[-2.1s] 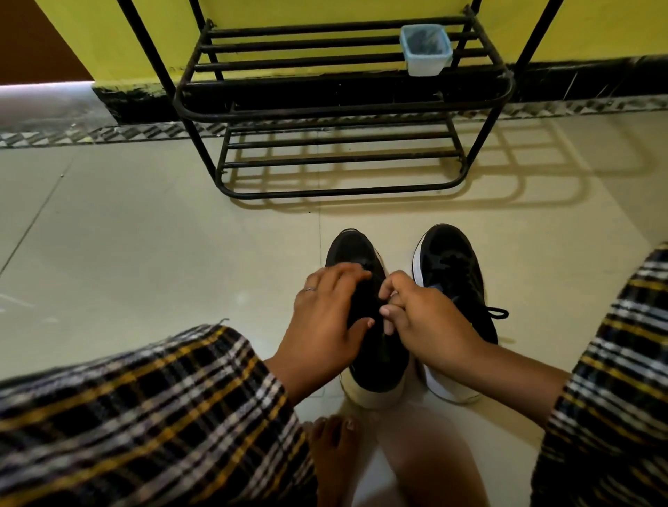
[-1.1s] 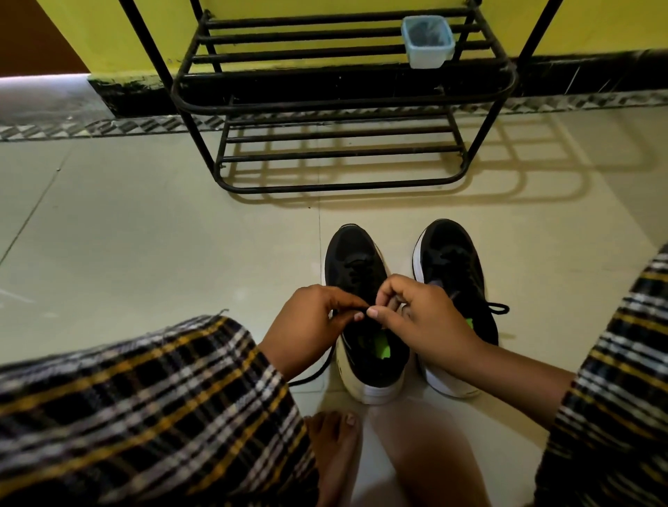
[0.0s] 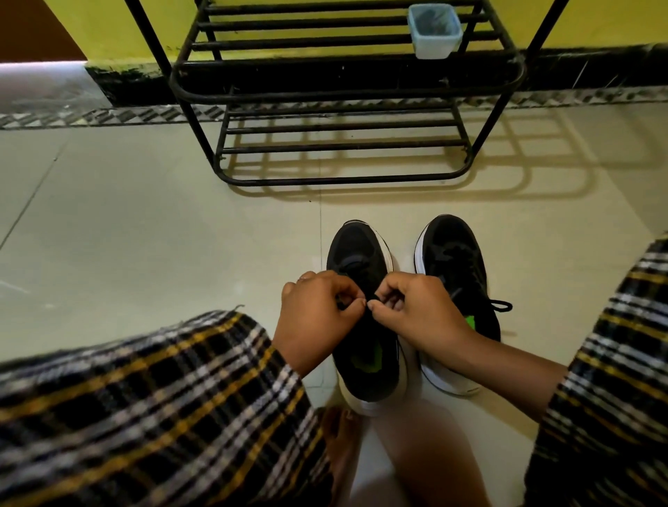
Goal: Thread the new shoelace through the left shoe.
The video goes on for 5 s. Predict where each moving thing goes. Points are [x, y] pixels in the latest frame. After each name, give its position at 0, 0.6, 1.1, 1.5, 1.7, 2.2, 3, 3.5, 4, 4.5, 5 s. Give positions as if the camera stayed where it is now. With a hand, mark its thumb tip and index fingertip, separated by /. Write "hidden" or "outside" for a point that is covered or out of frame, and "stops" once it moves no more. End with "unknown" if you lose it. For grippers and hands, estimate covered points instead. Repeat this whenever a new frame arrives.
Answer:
black shoelace: [367, 300] [365, 298] [366, 302] [366, 304] [365, 303] [367, 303] [367, 300] [383, 287] [384, 296] [383, 278] [379, 290]
left hand: [364, 294]/[364, 299] [365, 292]/[369, 296] [365, 300]/[367, 303] [359, 301]/[366, 312] [359, 303]/[367, 311] [360, 308]/[365, 309] [361, 305]/[368, 304] [363, 321]/[331, 290] [361, 320]/[341, 284] [347, 328]/[343, 308] [351, 335]/[359, 320]
right hand: [368, 301]/[376, 304] [368, 303]/[373, 308] [364, 303]/[372, 307] [366, 308]/[373, 308] [364, 301]/[372, 308] [372, 301]/[371, 300] [372, 295]/[370, 298] [413, 230]/[406, 231] [417, 294]/[408, 299] [416, 228]/[426, 231] [400, 263]/[389, 254]

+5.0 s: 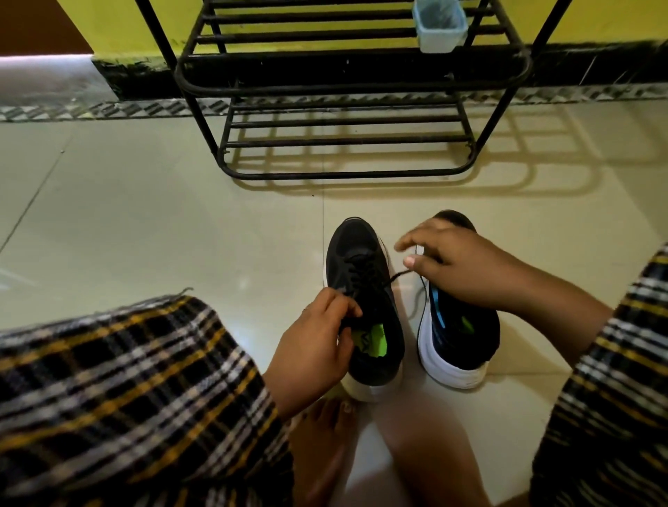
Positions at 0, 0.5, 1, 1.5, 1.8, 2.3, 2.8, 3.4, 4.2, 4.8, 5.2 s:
black shoelace: [380, 282] [369, 292] [369, 285] [365, 288] [366, 287] [370, 276] [369, 281] [364, 284] [368, 275] [363, 274] [363, 284]
left hand: [351, 327]/[360, 313] [359, 302]/[345, 303] [355, 300]/[349, 278] [331, 283]/[347, 294] [326, 290]/[343, 299] [368, 280]/[378, 278] [352, 289]/[368, 272] [364, 302]/[375, 312] [361, 283]/[372, 280] [315, 263]/[323, 267] [259, 243]/[280, 247]
right hand: [401, 256]/[390, 248] [370, 297]/[394, 300] [383, 278]/[383, 292] [397, 275]/[391, 284] [398, 277]/[389, 285] [355, 305]/[343, 289] [364, 317]/[362, 318] [364, 293]/[367, 296] [369, 292]/[364, 287] [403, 254]/[397, 260] [426, 247]/[412, 257]

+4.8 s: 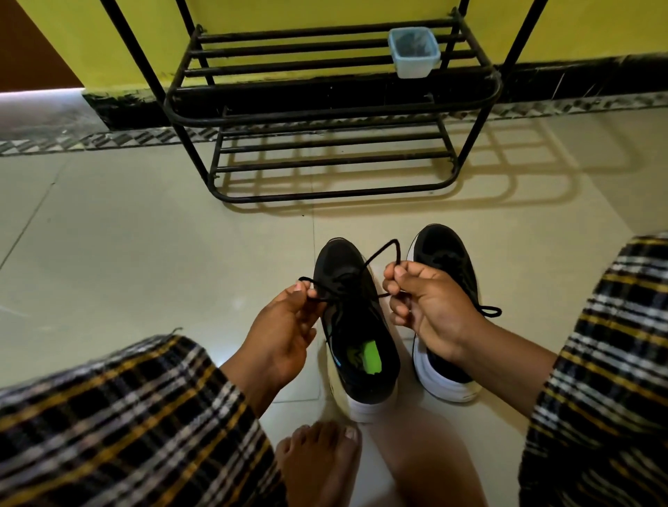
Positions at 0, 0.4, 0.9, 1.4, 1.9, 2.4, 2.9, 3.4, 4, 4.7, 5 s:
black shoelace: [354, 293] [355, 302] [364, 300] [363, 303] [361, 304] [360, 293] [361, 301] [361, 302] [352, 277] [349, 285] [356, 291]
left hand: [306, 284]/[313, 288] [250, 267]/[271, 270] [335, 301]/[315, 274] [352, 315]/[350, 286] [347, 315]/[345, 306] [336, 284]/[338, 283] [328, 290]/[327, 290] [322, 306]/[323, 307] [327, 281]/[345, 286] [336, 299]/[352, 280] [351, 311]/[362, 299]
right hand: [392, 271]/[385, 278] [414, 263]/[400, 273] [417, 255]/[394, 257] [375, 311]/[377, 305] [374, 315]/[377, 311] [396, 292]/[388, 293] [420, 301]/[411, 313] [418, 293]/[412, 305] [378, 263]/[369, 264] [364, 287]/[346, 275] [363, 294]/[350, 280]

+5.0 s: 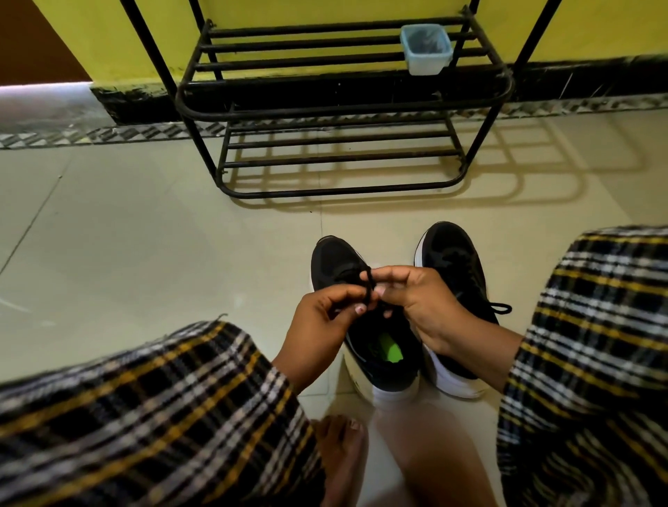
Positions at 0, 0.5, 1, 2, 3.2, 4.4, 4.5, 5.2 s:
black shoelace: [367, 286] [358, 298] [355, 300] [358, 297] [365, 301] [361, 291] [366, 298] [388, 287]
left hand: [363, 306]/[375, 294] [375, 311]/[370, 298] [361, 298]/[361, 301] [355, 301]/[359, 292] [359, 300]/[370, 280] [326, 297]/[342, 269] [312, 294]/[325, 275] [370, 338]/[360, 347]
right hand: [373, 289]/[361, 276] [362, 298]/[362, 297] [363, 299]/[356, 294] [367, 296]/[361, 297] [365, 304]/[371, 304] [371, 289]/[355, 261] [384, 287]/[369, 261] [468, 248]/[491, 229]

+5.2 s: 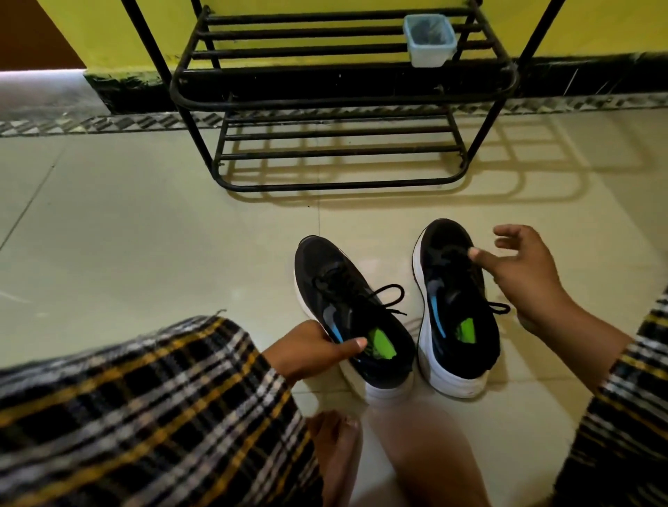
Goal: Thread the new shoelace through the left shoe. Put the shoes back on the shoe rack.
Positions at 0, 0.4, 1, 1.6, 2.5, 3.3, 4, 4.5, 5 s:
black sneaker with white sole: [353, 318] [383, 310] [382, 304] [372, 287] outside outside outside outside outside
black sneaker with white sole: [455, 308] [458, 306] [462, 301] [441, 276] outside outside outside outside outside
left hand: [366, 336]/[356, 345] [377, 327]/[362, 324] [365, 312]/[369, 308] [360, 317]/[349, 286] outside outside outside outside outside
right hand: [467, 246]/[492, 227] [473, 331]/[464, 323] [488, 338]/[465, 325] [452, 313]/[447, 280] outside outside outside outside outside

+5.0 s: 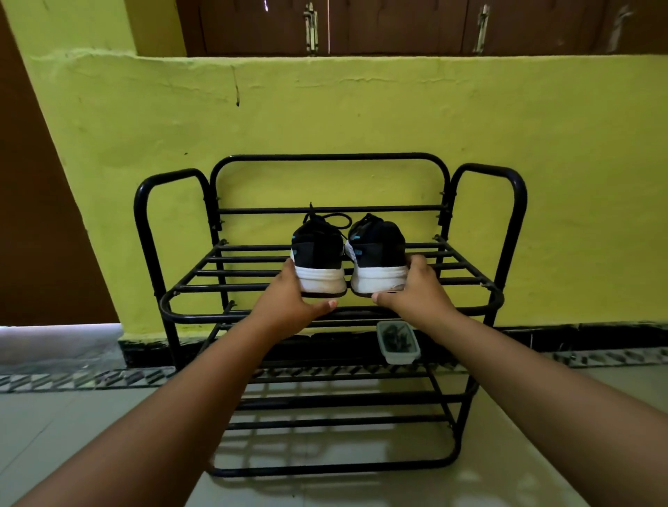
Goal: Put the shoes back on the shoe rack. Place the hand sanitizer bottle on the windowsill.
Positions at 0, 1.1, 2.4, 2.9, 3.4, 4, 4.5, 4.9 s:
left hand: [336, 300]/[303, 259] outside outside outside outside unknown
right hand: [369, 293]/[403, 261] outside outside outside unknown

